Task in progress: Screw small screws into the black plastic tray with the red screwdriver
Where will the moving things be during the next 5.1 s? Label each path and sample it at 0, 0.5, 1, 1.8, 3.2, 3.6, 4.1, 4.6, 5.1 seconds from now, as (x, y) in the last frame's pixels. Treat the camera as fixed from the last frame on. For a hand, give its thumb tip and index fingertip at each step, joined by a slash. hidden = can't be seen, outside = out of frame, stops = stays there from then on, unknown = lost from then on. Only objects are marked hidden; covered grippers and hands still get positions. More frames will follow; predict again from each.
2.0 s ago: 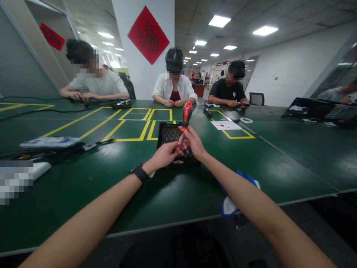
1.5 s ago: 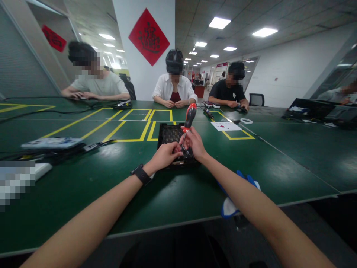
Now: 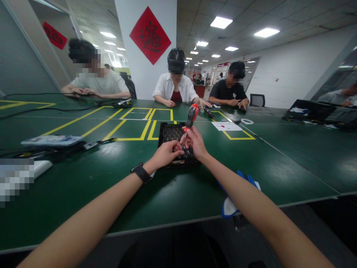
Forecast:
left hand: (184, 152)/(181, 151) (183, 151)/(182, 148) (183, 153)/(182, 152) (183, 148)/(181, 150) (179, 154)/(181, 149) (179, 154)/(181, 149) (180, 153)/(181, 148) (180, 140)/(179, 147) (178, 139)/(180, 148)

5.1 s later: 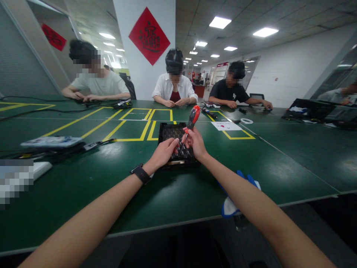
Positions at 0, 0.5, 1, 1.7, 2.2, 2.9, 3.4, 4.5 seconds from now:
left hand: (178, 139)/(180, 148) (178, 139)/(180, 147) (178, 139)/(181, 147) (178, 138)/(181, 148) (178, 138)/(181, 148) (179, 139)/(182, 149) (183, 151)/(181, 151) (183, 143)/(179, 153)

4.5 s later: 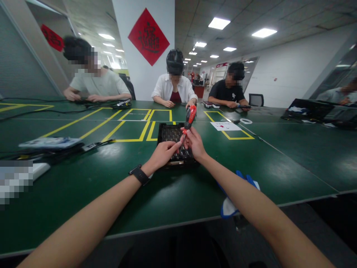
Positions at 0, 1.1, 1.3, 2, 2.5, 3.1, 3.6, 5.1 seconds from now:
red and black screwdriver: (187, 127) (189, 126) (190, 126) (190, 125) (189, 126) (187, 126) (192, 124) (201, 122)
left hand: (181, 143)/(178, 154) (179, 141)/(179, 157) (180, 142)/(179, 154) (183, 147)/(183, 150) (183, 149)/(183, 151) (184, 150)/(181, 150) (185, 151)/(181, 148) (181, 150)/(180, 147)
right hand: (188, 130)/(182, 129) (191, 128)/(185, 129) (191, 129)/(185, 129) (190, 128)/(185, 129) (189, 129)/(184, 129) (188, 129)/(184, 129) (193, 127)/(189, 127) (202, 125)/(197, 125)

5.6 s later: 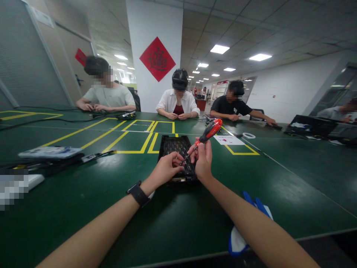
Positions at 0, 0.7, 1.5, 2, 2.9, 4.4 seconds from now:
red and black screwdriver: (202, 139) (197, 142) (196, 143) (194, 143) (200, 141) (197, 141)
left hand: (185, 169)/(184, 162) (178, 159)/(179, 171) (179, 160)/(180, 174) (179, 160)/(180, 174) (190, 168)/(185, 166) (187, 166)/(187, 163)
right hand: (202, 143)/(198, 141) (197, 144)/(193, 146) (195, 145)/(191, 146) (194, 145)/(190, 147) (199, 144)/(195, 145) (195, 144)/(191, 145)

